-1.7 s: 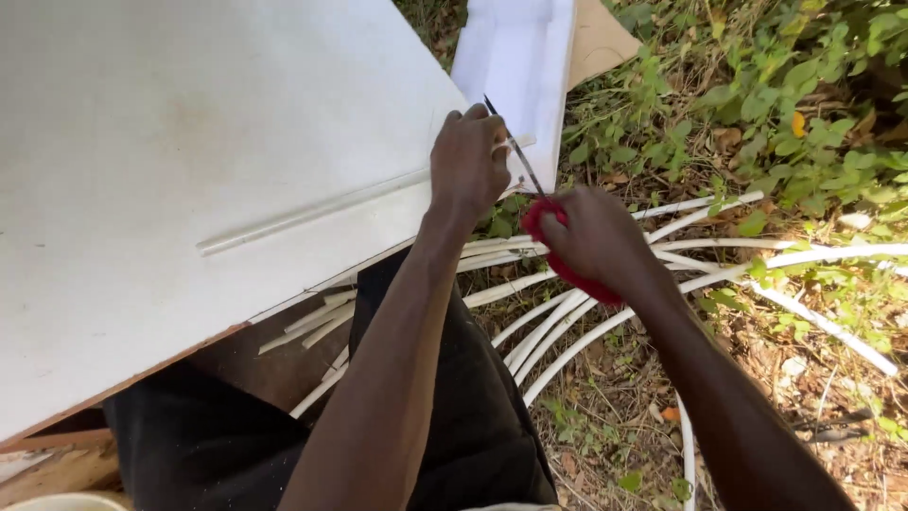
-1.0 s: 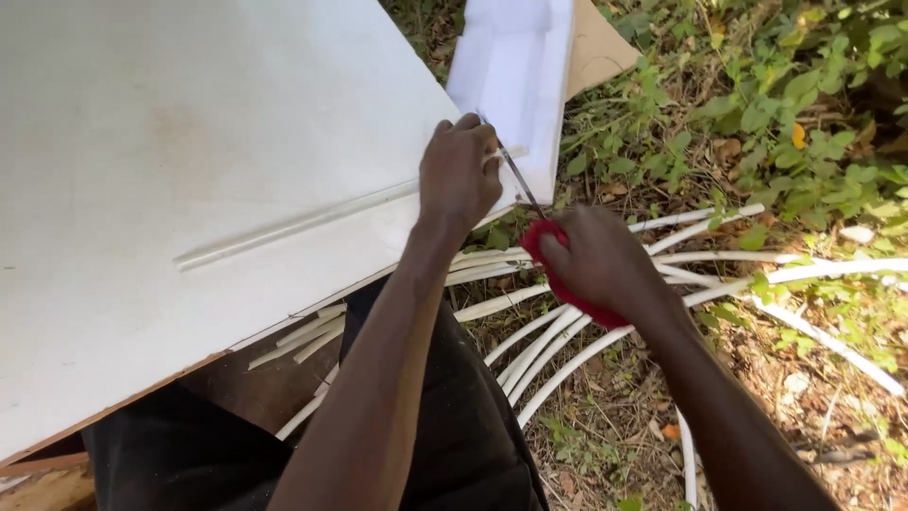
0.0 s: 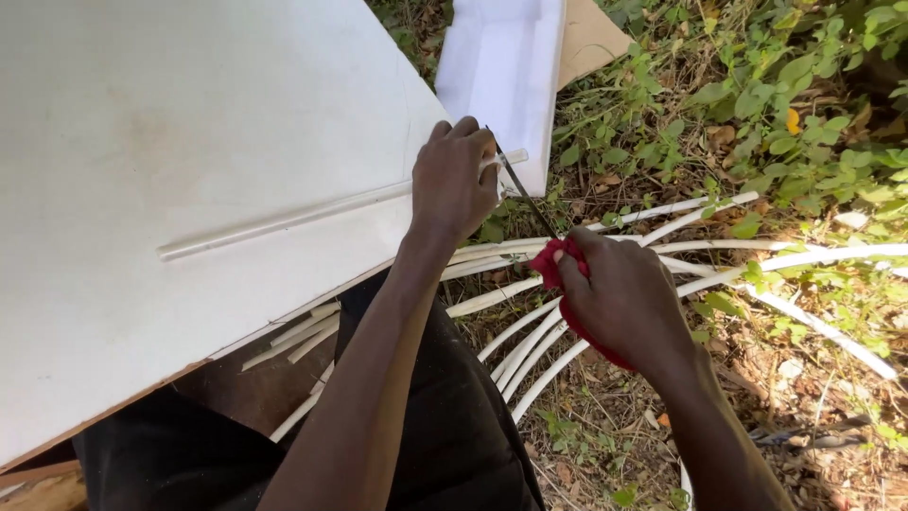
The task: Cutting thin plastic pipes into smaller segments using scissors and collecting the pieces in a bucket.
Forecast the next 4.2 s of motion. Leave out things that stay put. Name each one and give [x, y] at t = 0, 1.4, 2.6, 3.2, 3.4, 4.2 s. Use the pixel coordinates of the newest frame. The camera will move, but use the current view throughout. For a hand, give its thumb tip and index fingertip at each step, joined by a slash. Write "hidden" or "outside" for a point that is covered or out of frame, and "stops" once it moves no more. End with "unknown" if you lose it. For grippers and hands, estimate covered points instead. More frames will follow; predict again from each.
thin white plastic pipe: [340, 206] [337, 206] [346, 216] [336, 217] [327, 220] [342, 219]
saw blade with red cloth grip: [559, 251] [516, 219] [546, 259] [513, 198] [518, 251] [513, 199]
right hand: [558, 263]/[554, 282] [512, 229]/[505, 250] [548, 269]/[532, 263] [515, 204]/[511, 225] [515, 260]/[504, 271] [512, 205]/[508, 224]

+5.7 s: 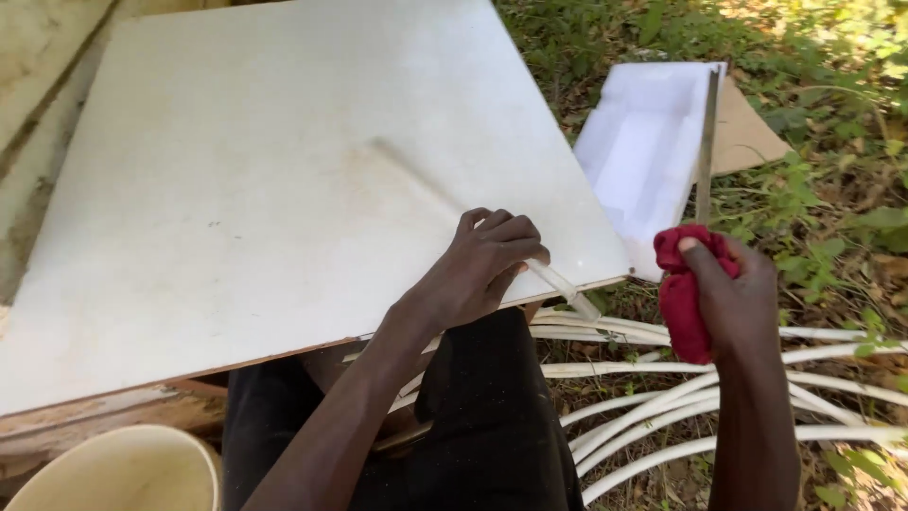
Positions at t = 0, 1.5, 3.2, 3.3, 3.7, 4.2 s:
thin white plastic pipe: [475, 221] [317, 146] hidden [365, 210] [310, 144] [321, 155]
saw blade with red cloth grip: [695, 238] [331, 166] hidden [342, 210] [318, 169] [342, 173]
short cut pipe piece: [585, 305] hidden outside outside hidden hidden
left hand: [522, 267]/[543, 267] [327, 303]/[338, 287] outside outside [32, 365]/[54, 397] [327, 267]/[303, 216]
right hand: [675, 242]/[673, 253] [303, 181]/[316, 178] unknown

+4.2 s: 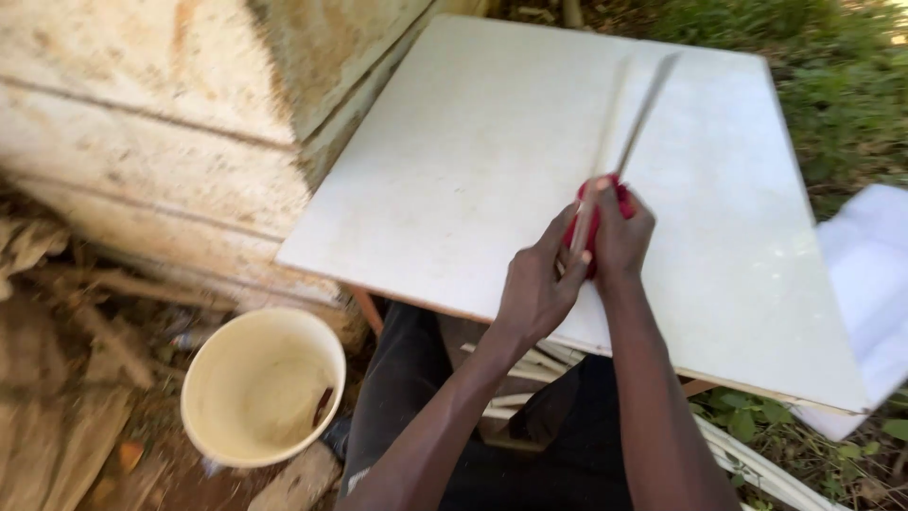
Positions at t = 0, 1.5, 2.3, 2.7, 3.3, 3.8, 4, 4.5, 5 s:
thin white plastic pipe: [599, 168] [746, 285] [746, 285] [746, 285] [746, 285] [746, 285] [746, 285] [770, 316] [761, 333]
saw blade with red cloth grip: [614, 189] [859, 374] [862, 372] [854, 376] [851, 358] [851, 401] [899, 443] outside outside
left hand: [581, 260]/[575, 211] [893, 310]/[884, 337] [864, 327]/[852, 355] [853, 330]/[841, 358] [865, 330]/[853, 361] [896, 336]/[878, 371] [853, 355]/[859, 342] [885, 383]/[899, 373] [892, 390]/[892, 379]
right hand: [596, 179]/[591, 197] [834, 384]/[833, 381] [882, 405]/[883, 379] [858, 395]/[848, 376] [875, 355]/[811, 399] [847, 415]/[828, 402] [893, 457]/[881, 441] outside [905, 462]/[898, 463]

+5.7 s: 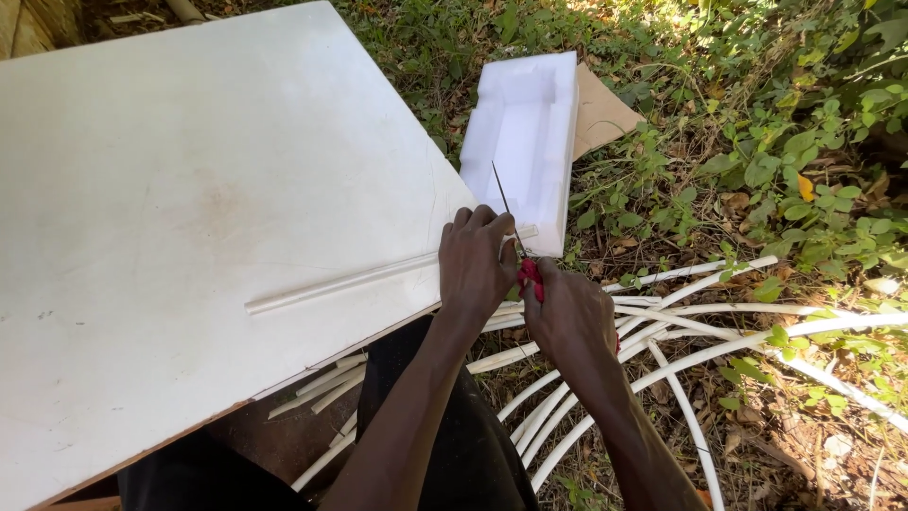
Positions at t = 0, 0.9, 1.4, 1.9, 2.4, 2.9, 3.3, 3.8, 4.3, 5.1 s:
saw blade with red cloth grip: [529, 267] [531, 267] [534, 276] [527, 257] [523, 250] [529, 264] [529, 267] [535, 279] [536, 286] [527, 260]
right hand: [527, 284]/[535, 285] [530, 285]/[537, 282] [531, 291]/[535, 299] [525, 268]/[528, 280] [519, 268]/[523, 271] [522, 279]/[526, 286] [523, 282]/[527, 295] [531, 292]/[531, 307] [532, 303]/[533, 313] [524, 274]/[529, 289]

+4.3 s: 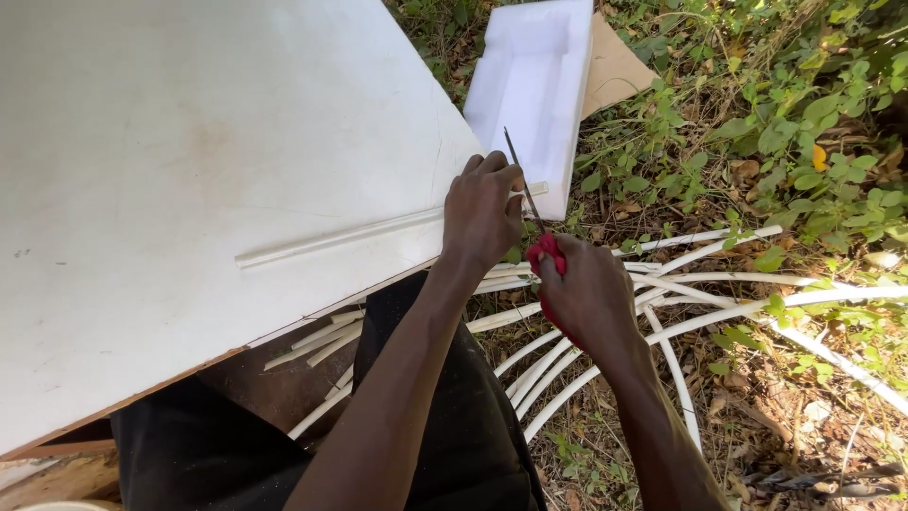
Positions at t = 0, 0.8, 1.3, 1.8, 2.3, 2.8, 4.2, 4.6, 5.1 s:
saw blade with red cloth grip: [545, 244] [536, 216] [537, 218] [535, 218] [542, 223] [551, 234] [550, 253] [558, 265] [564, 250]
right hand: [540, 261]/[540, 272] [532, 231]/[536, 247] [529, 231]/[534, 253] [533, 228]/[538, 246] [542, 238]/[545, 255] [549, 250]/[553, 271] [545, 273]/[544, 297] [548, 274]/[550, 305] [559, 258]/[552, 288]

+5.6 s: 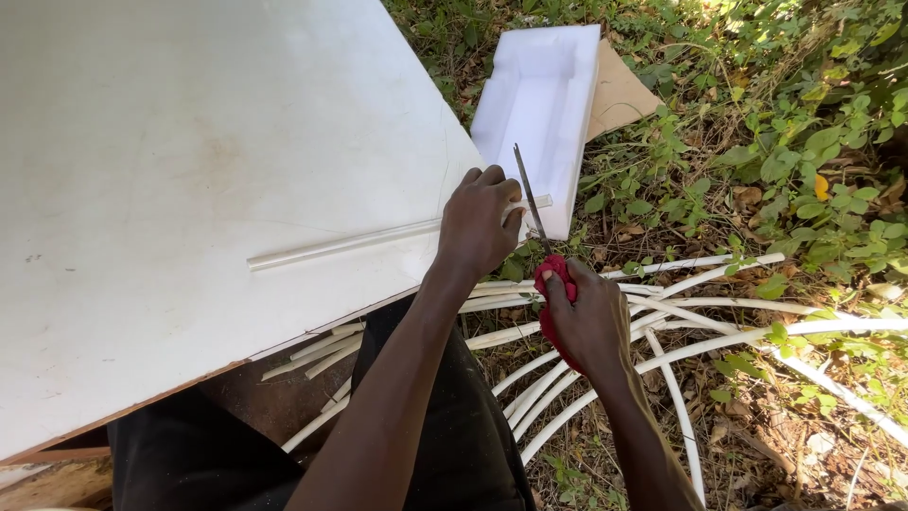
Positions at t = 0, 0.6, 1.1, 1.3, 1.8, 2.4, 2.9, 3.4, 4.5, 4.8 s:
thin white plastic pipe: [399, 233] [396, 234] [398, 239] [398, 235] [390, 231] [395, 238] [395, 243] [389, 237] [400, 252] [404, 249]
saw blade with red cloth grip: [553, 265] [553, 267] [553, 269] [549, 258] [554, 268] [544, 237] [558, 270] [536, 232] [549, 250] [554, 252]
right hand: [544, 274]/[556, 308] [548, 277]/[558, 298] [547, 286]/[552, 298] [545, 275]/[549, 287] [549, 283]/[552, 310] [540, 257]/[555, 289] [546, 289]/[562, 326] [525, 243]/[543, 271] [554, 261]/[553, 274] [559, 267]/[554, 281]

